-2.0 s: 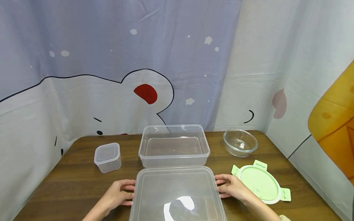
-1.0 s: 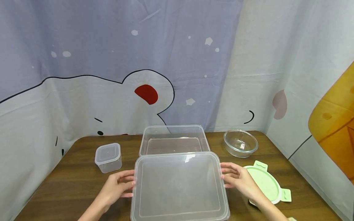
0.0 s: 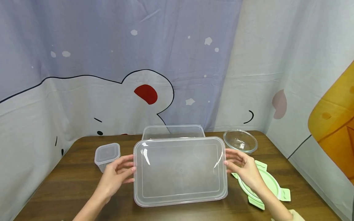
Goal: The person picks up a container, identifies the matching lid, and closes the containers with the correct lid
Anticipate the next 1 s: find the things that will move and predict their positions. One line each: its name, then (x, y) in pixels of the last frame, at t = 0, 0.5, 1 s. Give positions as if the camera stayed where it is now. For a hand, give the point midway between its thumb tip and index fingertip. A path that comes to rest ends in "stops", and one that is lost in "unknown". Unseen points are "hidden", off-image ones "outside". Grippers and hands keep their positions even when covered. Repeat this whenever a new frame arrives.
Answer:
large clear rectangular plastic lid: (180, 171) (180, 164) (180, 154)
left hand: (136, 160) (135, 155) (134, 150)
right hand: (223, 155) (225, 151) (227, 145)

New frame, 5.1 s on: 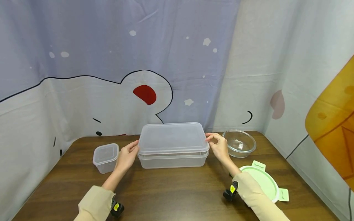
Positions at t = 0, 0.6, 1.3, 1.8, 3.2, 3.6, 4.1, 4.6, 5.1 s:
large clear rectangular plastic lid: (173, 137) (173, 138) (173, 138) (174, 142) (175, 145) (174, 145) (175, 146) (176, 148) (175, 149)
large clear rectangular plastic container: (173, 149) (173, 149) (173, 150) (174, 153) (175, 156) (174, 156) (175, 156) (176, 159) (175, 160)
left hand: (139, 142) (139, 144) (139, 146) (139, 149) (139, 152) (139, 153) (139, 154) (140, 158) (139, 154)
right hand: (206, 140) (206, 139) (204, 139) (205, 142) (208, 145) (208, 145) (207, 146) (209, 148) (208, 143)

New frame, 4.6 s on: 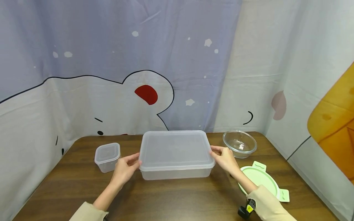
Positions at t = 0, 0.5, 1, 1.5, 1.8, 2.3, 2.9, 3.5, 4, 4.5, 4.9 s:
left hand: (141, 157) (140, 153) (144, 135) (150, 133) stops
right hand: (210, 148) (209, 143) (201, 133) (195, 133) (195, 132) unknown

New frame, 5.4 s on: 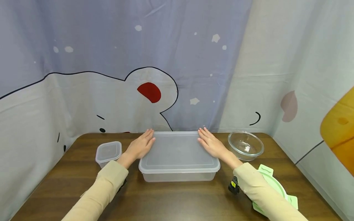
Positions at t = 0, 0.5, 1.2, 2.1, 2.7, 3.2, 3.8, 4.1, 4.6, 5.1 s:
right hand: (198, 135) (197, 135) (200, 142) (200, 155) unknown

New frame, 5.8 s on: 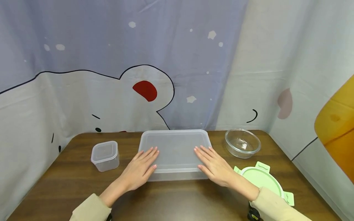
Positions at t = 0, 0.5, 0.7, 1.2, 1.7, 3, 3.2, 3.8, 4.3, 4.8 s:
large clear rectangular plastic lid: (175, 149) (176, 149) (175, 149) (175, 149) (174, 149) (164, 146) stops
large clear rectangular plastic container: (175, 160) (175, 160) (175, 160) (175, 160) (174, 161) (164, 157) stops
right hand: (196, 157) (195, 159) (195, 159) (195, 159) (194, 160) (182, 156) (181, 156) (187, 155) (201, 151) (219, 146)

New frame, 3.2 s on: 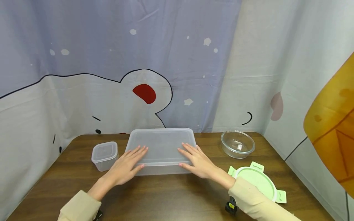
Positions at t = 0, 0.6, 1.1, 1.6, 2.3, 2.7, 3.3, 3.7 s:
left hand: (147, 156) (163, 153) (185, 150) (205, 147) (222, 145) (222, 142) (223, 143) (225, 142)
right hand: (179, 155) (184, 155) (197, 151) (214, 146) (231, 140) (240, 138) (248, 136) (249, 137)

